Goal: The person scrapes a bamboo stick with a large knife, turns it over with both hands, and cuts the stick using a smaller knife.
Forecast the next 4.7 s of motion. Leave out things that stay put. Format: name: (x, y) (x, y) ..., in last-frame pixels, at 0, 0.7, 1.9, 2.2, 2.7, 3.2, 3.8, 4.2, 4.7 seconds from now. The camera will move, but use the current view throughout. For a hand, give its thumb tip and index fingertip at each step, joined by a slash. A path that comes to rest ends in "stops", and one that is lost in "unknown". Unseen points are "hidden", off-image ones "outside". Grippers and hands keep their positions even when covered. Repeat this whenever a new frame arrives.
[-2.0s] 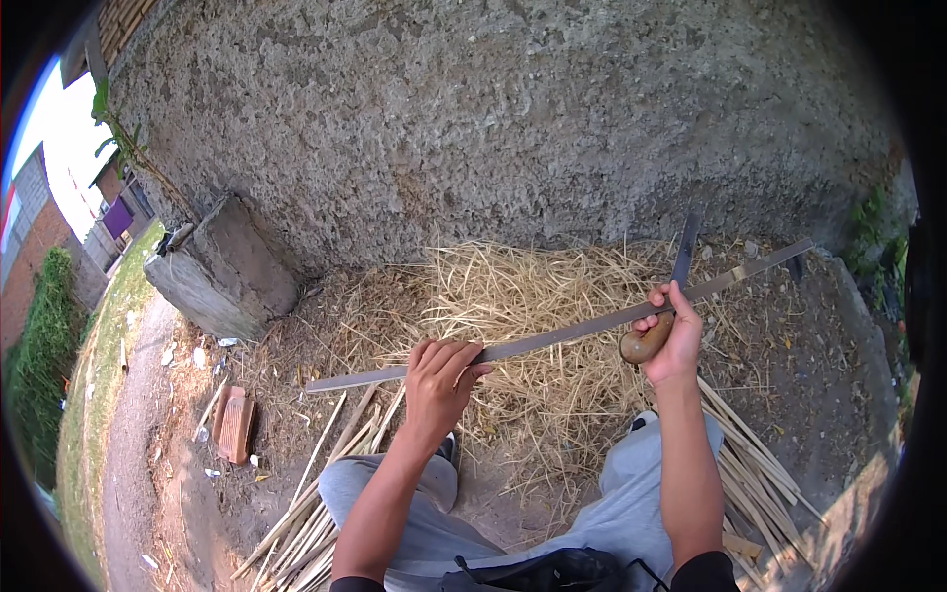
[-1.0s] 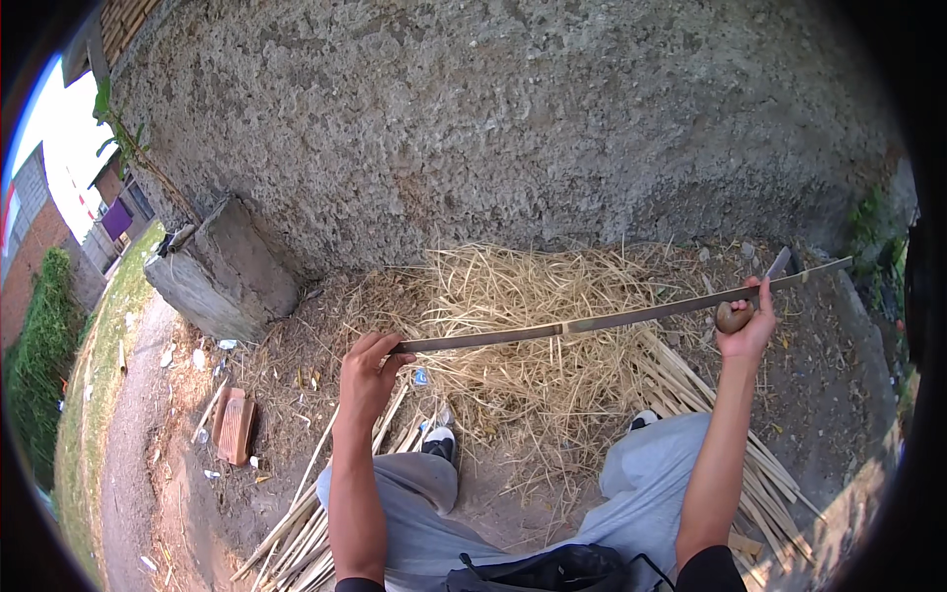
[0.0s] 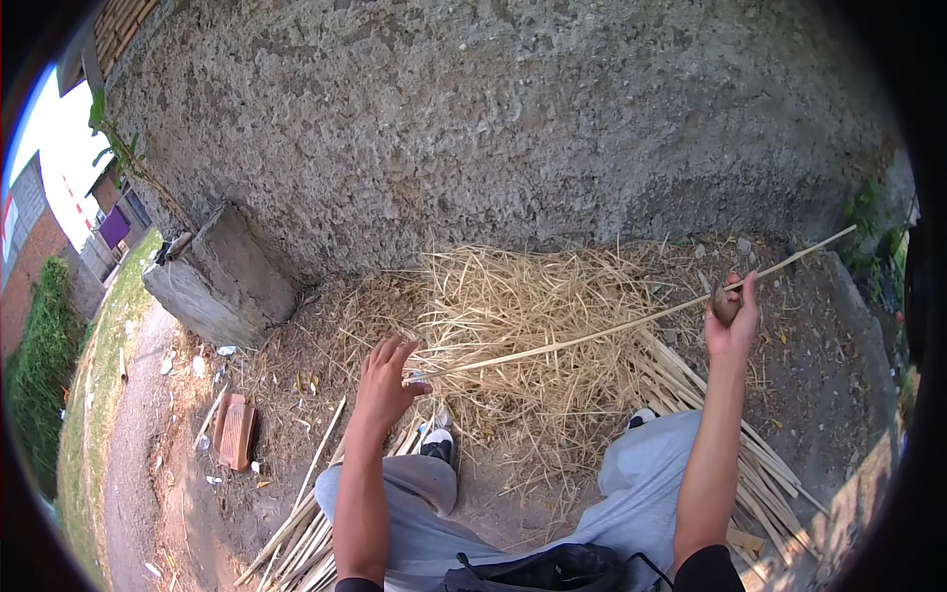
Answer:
long flat bamboo stick: (651, 317) (476, 289) (383, 327) (375, 325) (370, 326) (345, 333) (346, 347) (345, 344) (373, 336)
large knife with wooden handle: (719, 296) (533, 309) (532, 391) (527, 416) (498, 412) (457, 416) (508, 472) (511, 471) (481, 419)
left hand: (425, 380)/(413, 346) (516, 224)/(502, 214) (321, 248)/(339, 259) (304, 238)/(338, 265) (290, 259)/(346, 292) (264, 277)/(320, 300) (263, 292)/(317, 314) (258, 287)/(315, 303) (343, 263)/(357, 270)
right hand: (754, 275)/(739, 278) (487, 377)/(513, 374) (546, 417)/(553, 402) (535, 435)/(539, 426) (509, 445)/(524, 456) (472, 454)/(484, 466) (508, 493)/(520, 501) (513, 491)/(524, 497) (489, 457)/(496, 460)

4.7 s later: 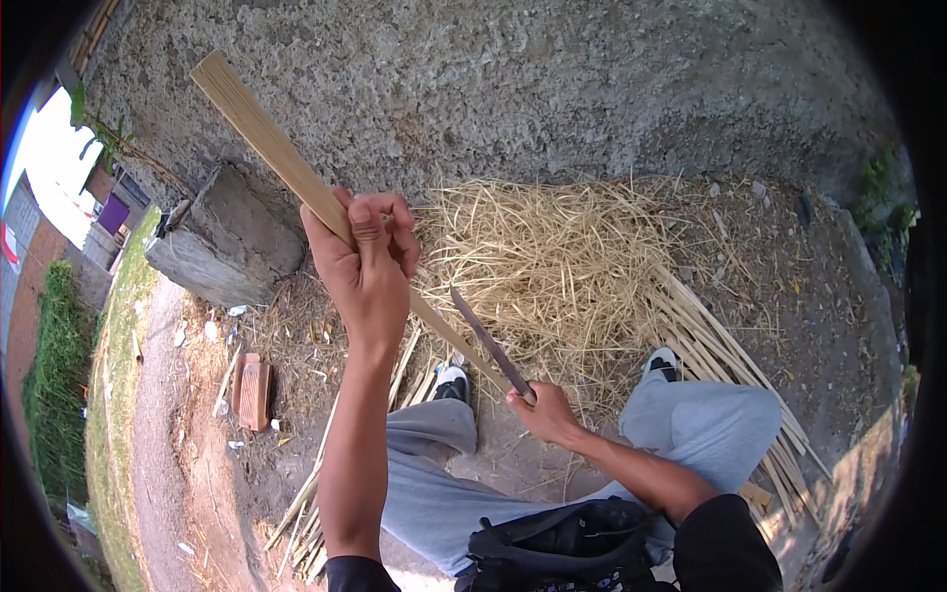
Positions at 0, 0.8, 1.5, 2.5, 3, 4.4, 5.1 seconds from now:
long flat bamboo stick: (388, 274) (385, 290) (368, 296) (341, 310) (327, 320) (327, 327) (336, 300)
large knife with wooden handle: (500, 357) (489, 368) (508, 397) (521, 405) (502, 403) (532, 414) (532, 400)
left hand: (348, 194)/(365, 201) (309, 247)/(364, 257) (284, 257)/(341, 266) (235, 269)/(282, 274) (231, 277)/(280, 283) (223, 298)/(277, 301) (254, 265)/(294, 266)
right hand: (510, 397)/(517, 399) (504, 420)/(519, 426) (510, 425)/(521, 431) (521, 427)/(534, 433) (518, 436)/(528, 439) (544, 445)/(555, 446) (538, 428)/(552, 435)

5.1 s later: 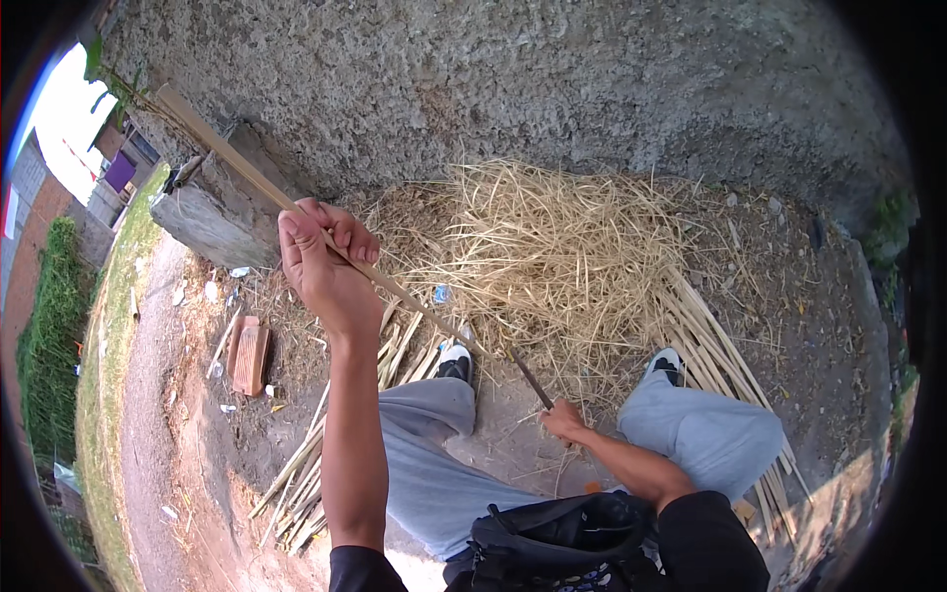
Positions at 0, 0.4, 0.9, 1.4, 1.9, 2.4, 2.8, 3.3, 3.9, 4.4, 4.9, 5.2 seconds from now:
long flat bamboo stick: (361, 266) (379, 267) (370, 272) (360, 283) (382, 266) (366, 274) (353, 286) (340, 284) (354, 241) (499, 246) (512, 263) (505, 275)
large knife with wooden handle: (536, 386) (500, 363) (501, 366) (483, 361) (523, 389) (511, 385) (523, 402) (537, 405) (594, 356) hidden hidden hidden
left hand: (274, 222)/(317, 227) (304, 203)/(338, 211) (281, 215)/(317, 228) (267, 224)/(308, 230) (289, 214)/(332, 221) (269, 218)/(309, 220) (250, 239)/(290, 245) (252, 237)/(292, 240) (85, 336)/(102, 353) (289, 304)/(299, 313) (295, 291)/(308, 302) (288, 292)/(302, 302)
right hand: (539, 416)/(552, 424) (507, 406)/(516, 414) (505, 405)/(515, 413) (497, 400)/(509, 409) (517, 415)/(529, 423) (517, 416)/(531, 426) (527, 429)/(539, 436) (544, 433)/(554, 437) (635, 368)/(637, 358) (729, 501)/(729, 511) (664, 527)/(666, 524) (664, 517)/(666, 515)

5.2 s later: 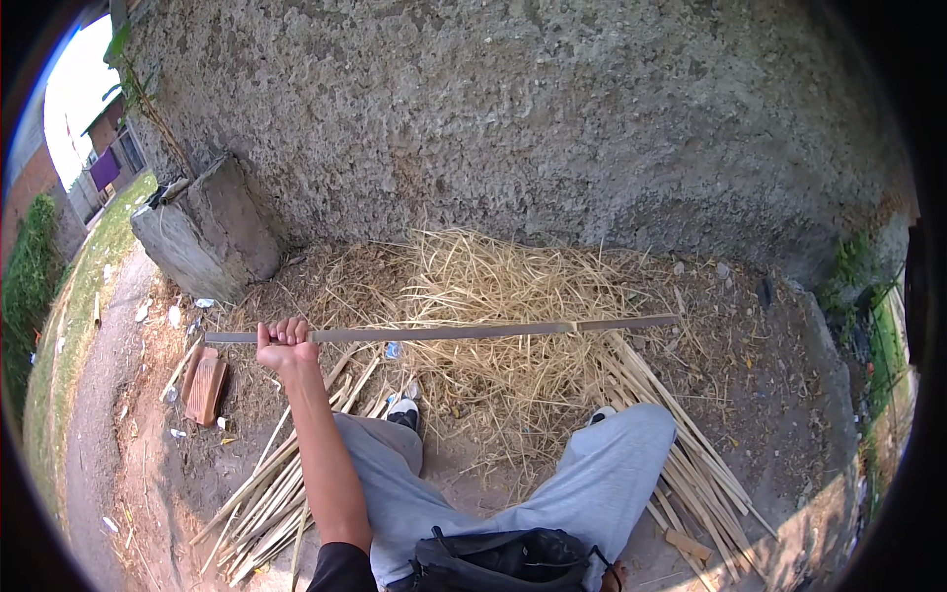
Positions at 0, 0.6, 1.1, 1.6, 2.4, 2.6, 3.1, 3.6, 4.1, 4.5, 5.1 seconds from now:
long flat bamboo stick: (451, 332) (449, 337) (455, 326) (450, 324) (511, 283) (540, 269) (546, 268) (564, 267) (566, 273) (563, 270) (526, 280)
small knife with red and white handle: hidden hidden hidden (694, 339) (615, 289) (653, 278) (663, 282) (666, 285) (647, 288) (640, 285) (609, 287)
left hand: (258, 324)/(270, 335) (255, 327)/(267, 337) (253, 325)/(265, 337) (257, 321)/(270, 333) (341, 270)/(350, 276) (380, 263)/(390, 273) (403, 273)/(402, 270) (415, 283)/(390, 283) (456, 300)/(459, 302) (475, 313)/(479, 287) (454, 297)/(455, 289)
right hand: (613, 564)/(615, 563) (609, 554)/(609, 556) (628, 544)/(626, 550) (703, 359)/(699, 356) (593, 267)/(590, 266) (636, 253)/(631, 252) (647, 257)/(641, 258) (653, 256)/(646, 256) (631, 257)/(627, 259) (624, 254)/(617, 256) (596, 257)/(584, 257)

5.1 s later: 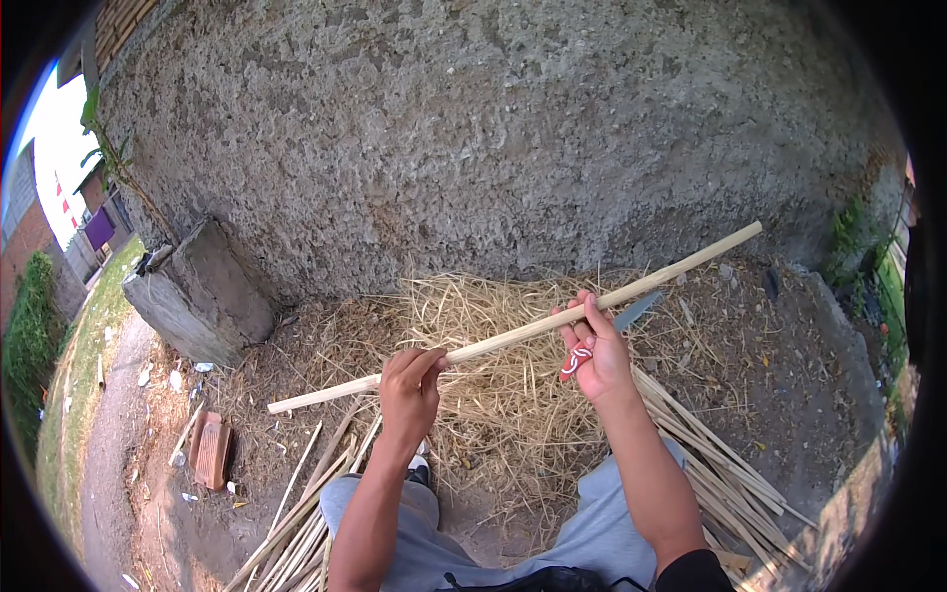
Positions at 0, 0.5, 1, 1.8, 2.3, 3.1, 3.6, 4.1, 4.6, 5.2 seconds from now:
long flat bamboo stick: (518, 334) (501, 348) (500, 349) (499, 349) (506, 346) (496, 356) (493, 355) (481, 360) (479, 362) (530, 323)
small knife with red and white handle: (611, 329) (602, 336) (594, 338) (590, 340) (587, 340) (578, 345) (591, 345) (585, 345) (587, 346) (652, 320)
left hand: (442, 361)/(442, 353) (466, 376)/(446, 362) (462, 376)/(449, 367) (458, 373)/(448, 364) (451, 372)/(441, 365) (434, 373)/(425, 372) (459, 378)/(446, 359) (458, 375)/(446, 365) (461, 377)/(451, 365) (423, 369)/(401, 332)
right hand: (593, 297)/(579, 298) (578, 309)/(565, 313) (565, 313)/(552, 316) (561, 319)/(549, 324) (557, 321)/(544, 325) (542, 340)/(538, 332) (551, 335)/(552, 326) (551, 333)/(550, 329) (559, 330)/(553, 335) (637, 289)/(627, 295)

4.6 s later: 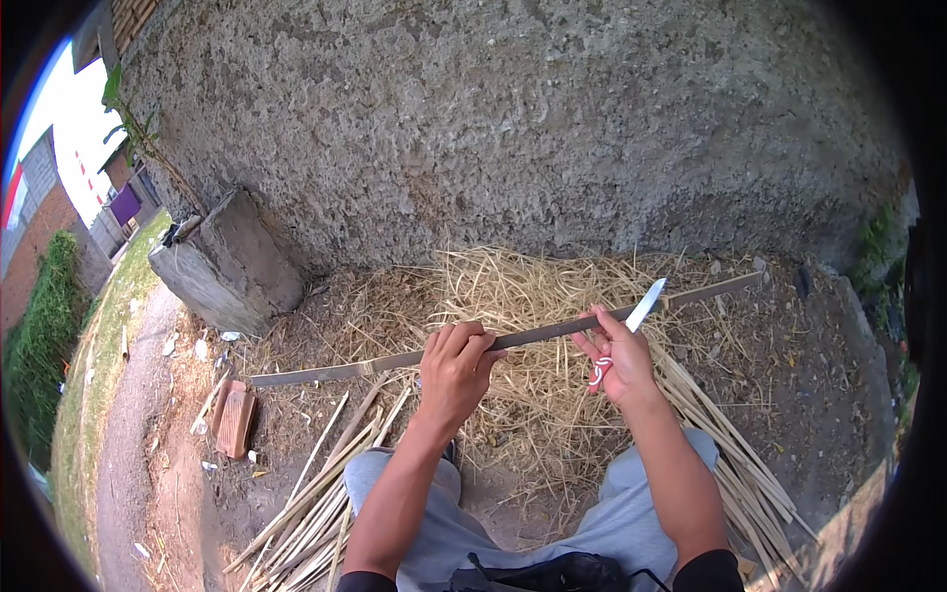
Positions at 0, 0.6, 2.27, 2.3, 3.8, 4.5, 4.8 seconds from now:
long flat bamboo stick: (518, 339) (572, 301) (633, 286) (631, 281) (546, 307) (524, 309) (528, 302)
small knife with red and white handle: (627, 329) (692, 307) (673, 286) (656, 293) (535, 401) (525, 396) (531, 386)
left hand: (499, 353)/(489, 340) (460, 343)/(440, 304) (501, 426)/(484, 455) (503, 424)/(490, 456) (513, 413)/(500, 430) (496, 406)/(512, 419) (501, 397)/(518, 411)
right hand: (600, 310)/(594, 315) (679, 274)/(668, 279) (662, 266)/(642, 274) (664, 265)/(642, 274) (522, 410)/(532, 397) (530, 409)/(526, 379) (539, 403)/(547, 390)

